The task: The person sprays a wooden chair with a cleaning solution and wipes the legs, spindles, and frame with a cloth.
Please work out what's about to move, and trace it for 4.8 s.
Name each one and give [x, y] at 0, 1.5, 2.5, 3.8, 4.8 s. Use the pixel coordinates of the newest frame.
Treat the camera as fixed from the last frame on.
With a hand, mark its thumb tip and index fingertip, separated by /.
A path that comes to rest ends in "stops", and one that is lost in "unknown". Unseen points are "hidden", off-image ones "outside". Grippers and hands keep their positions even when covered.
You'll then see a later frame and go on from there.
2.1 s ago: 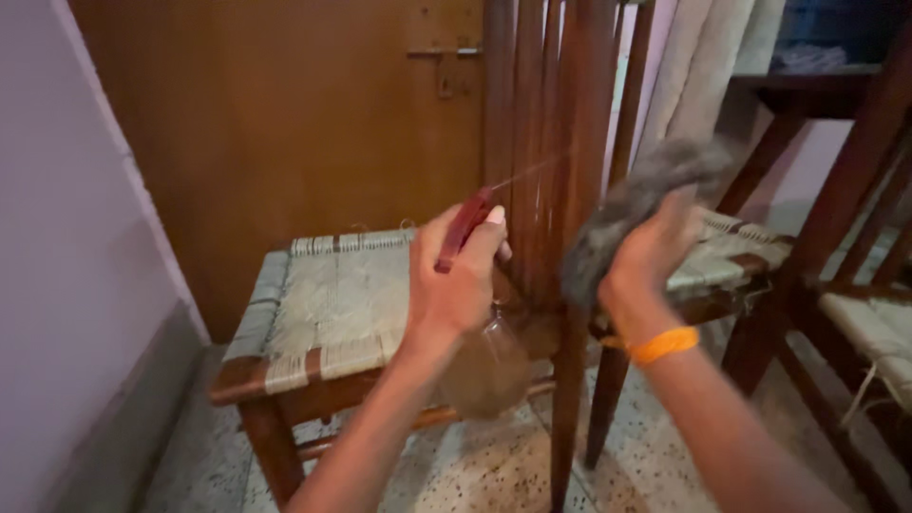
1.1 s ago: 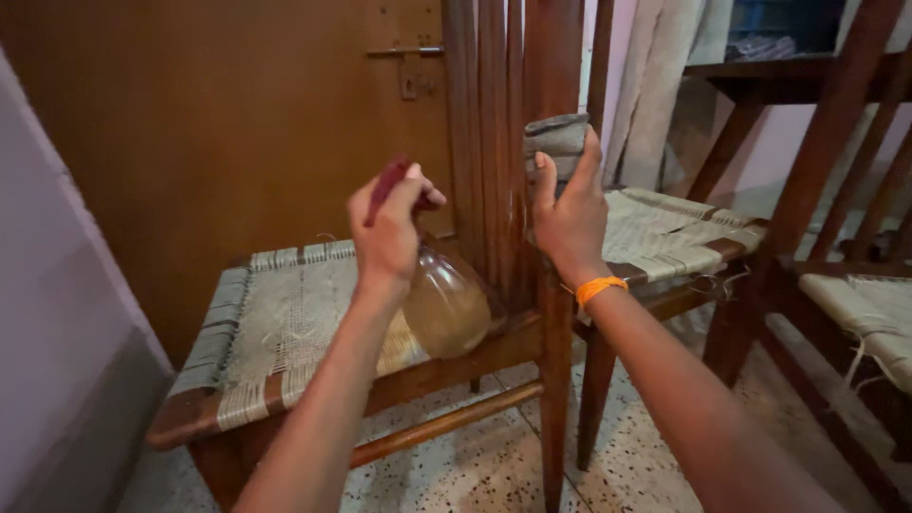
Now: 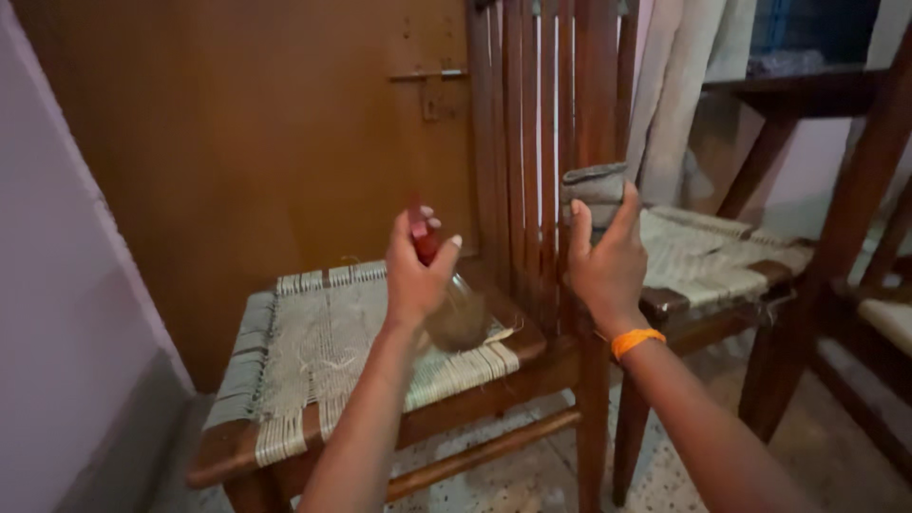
amber spray bottle with maroon trigger: [447, 292] [449, 297] [445, 307] outside outside
grey cleaning cloth: [594, 197] [593, 231] [590, 241] [616, 332] [517, 395]
left hand: [457, 237]/[431, 209] [447, 244]/[423, 218] [442, 262]/[417, 235] outside outside
right hand: [580, 206]/[628, 180] [577, 240]/[617, 216] [575, 245]/[612, 222] [608, 353]/[632, 322] [511, 410]/[523, 370]

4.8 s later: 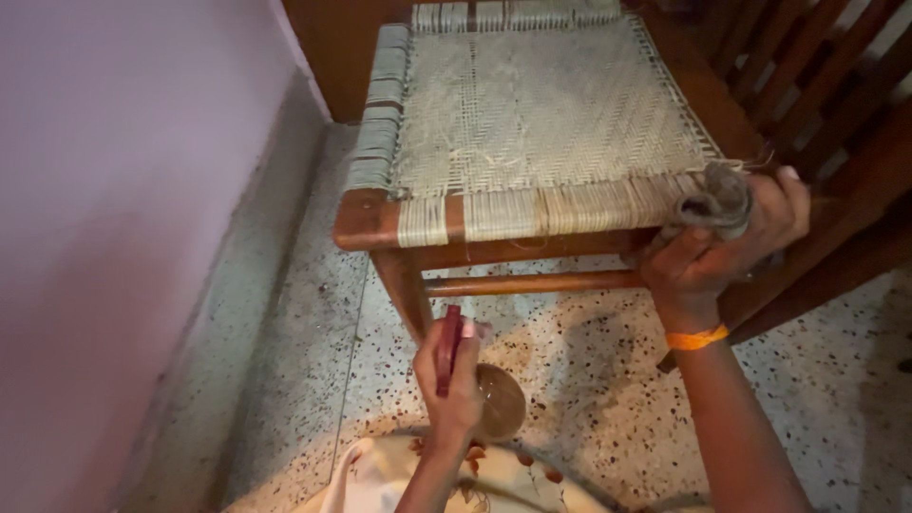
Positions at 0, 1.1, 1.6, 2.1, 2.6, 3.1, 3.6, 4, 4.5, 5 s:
amber spray bottle with maroon trigger: [479, 383] [487, 372] [543, 354] [521, 372] [480, 370] [410, 271] [420, 273] stops
grey cleaning cloth: [712, 207] [717, 189] [722, 191] [721, 192] [723, 188] [672, 252] [581, 237] [536, 262] [600, 255] [667, 230]
left hand: [468, 331]/[478, 330] [488, 330]/[485, 320] [562, 315]/[560, 319] [533, 335]/[530, 339] [470, 334]/[474, 323] [444, 202]/[463, 193] [445, 193]/[447, 196] [450, 199]/[451, 203] [433, 209]/[447, 206] [438, 210]/[445, 208]
right hand: [699, 223]/[734, 176] [698, 213]/[727, 162] [711, 211]/[735, 166] [717, 206]/[734, 166] [707, 213]/[733, 162] [713, 251]/[759, 233] [593, 238]/[679, 231] [584, 229]/[660, 234] [645, 248]/[706, 254] [692, 233]/[759, 244]

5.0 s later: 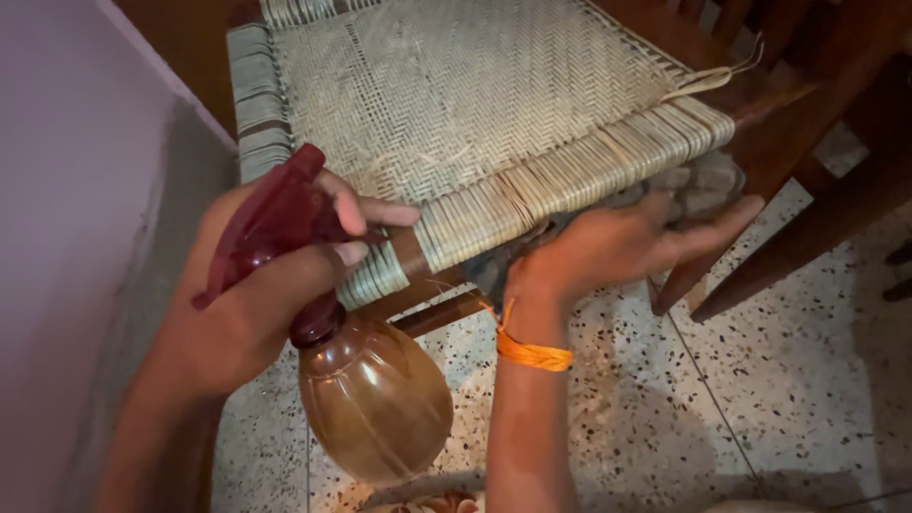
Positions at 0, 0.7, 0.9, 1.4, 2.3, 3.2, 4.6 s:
amber spray bottle with maroon trigger: [345, 342] [353, 344] [344, 341] [334, 340] [337, 343] [311, 358] [300, 374]
grey cleaning cloth: [641, 197] [552, 236] [647, 187] [676, 164] [756, 124] [496, 250] [419, 319]
left hand: [341, 251]/[352, 245] [346, 256]/[353, 242] [338, 252]/[347, 242] [325, 257]/[340, 240] [329, 249]/[338, 243] [308, 269]/[336, 246] [303, 259]/[335, 243]
right hand: [675, 195]/[754, 191] [601, 219]/[682, 193] [642, 193]/[711, 168] [676, 173]/[742, 153] [748, 135]/[812, 99] [478, 255]/[549, 230] [386, 356]/[396, 327]

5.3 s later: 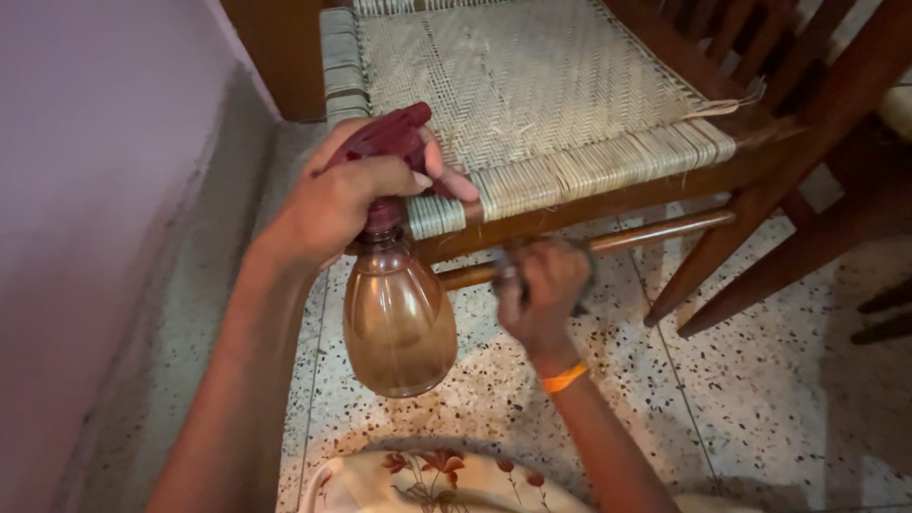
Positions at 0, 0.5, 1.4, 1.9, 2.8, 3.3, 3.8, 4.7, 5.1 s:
amber spray bottle with maroon trigger: [392, 271] [398, 268] [410, 260] [406, 264] [413, 263] [417, 261] [425, 259] [604, 260] [591, 257]
grey cleaning cloth: [542, 264] [514, 269] [644, 225] [524, 264] [642, 240] [762, 184] [732, 86] [766, 67] [694, 212]
wooden chair with woven seat: [520, 93] [520, 93] [520, 93] [520, 93] [520, 93] [520, 93] [529, 51] outside outside
left hand: [412, 183]/[432, 176] [416, 186]/[434, 177] [422, 187]/[447, 175] [418, 189]/[439, 177] [429, 186]/[447, 172] [445, 166]/[454, 161] [449, 176]/[455, 174] [624, 151]/[629, 145] [647, 134]/[608, 153]
right hand: [506, 268]/[508, 256] [436, 297]/[445, 260] [637, 223]/[647, 220] [464, 265]/[473, 269] [647, 232]/[654, 213] [867, 154]/[835, 148] [680, 102]/[756, 53] [764, 69]/[784, 27] [668, 187]/[684, 139]

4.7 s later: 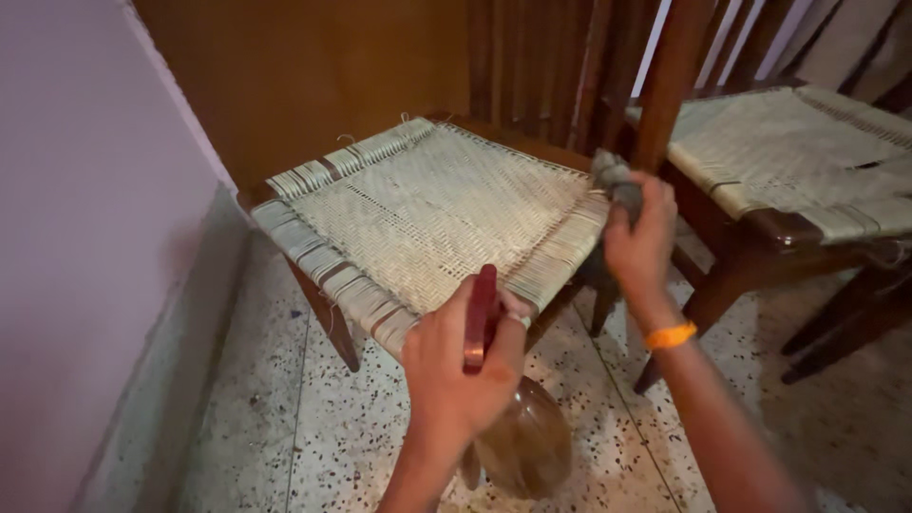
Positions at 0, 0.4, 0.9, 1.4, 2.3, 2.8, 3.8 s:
amber spray bottle with maroon trigger: [509, 403] [497, 406] [535, 418] [531, 466] outside outside hidden
grey cleaning cloth: [613, 207] [577, 339] [587, 408] [600, 389] [555, 463] [555, 455] hidden
wooden chair with woven seat: [449, 221] [436, 250] [436, 250] [436, 250] [436, 250] [436, 250] [389, 185]
left hand: [507, 316]/[512, 308] [517, 309]/[497, 318] [581, 381]/[535, 341] [569, 434]/[533, 417] outside/[507, 474] outside/[505, 480] [310, 183]/[288, 168]
right hand: [612, 207]/[616, 181] [554, 321]/[557, 285] [549, 441]/[559, 331] [574, 354]/[578, 321] [544, 429]/[540, 407] [557, 459]/[555, 429] [474, 287]/[528, 256]

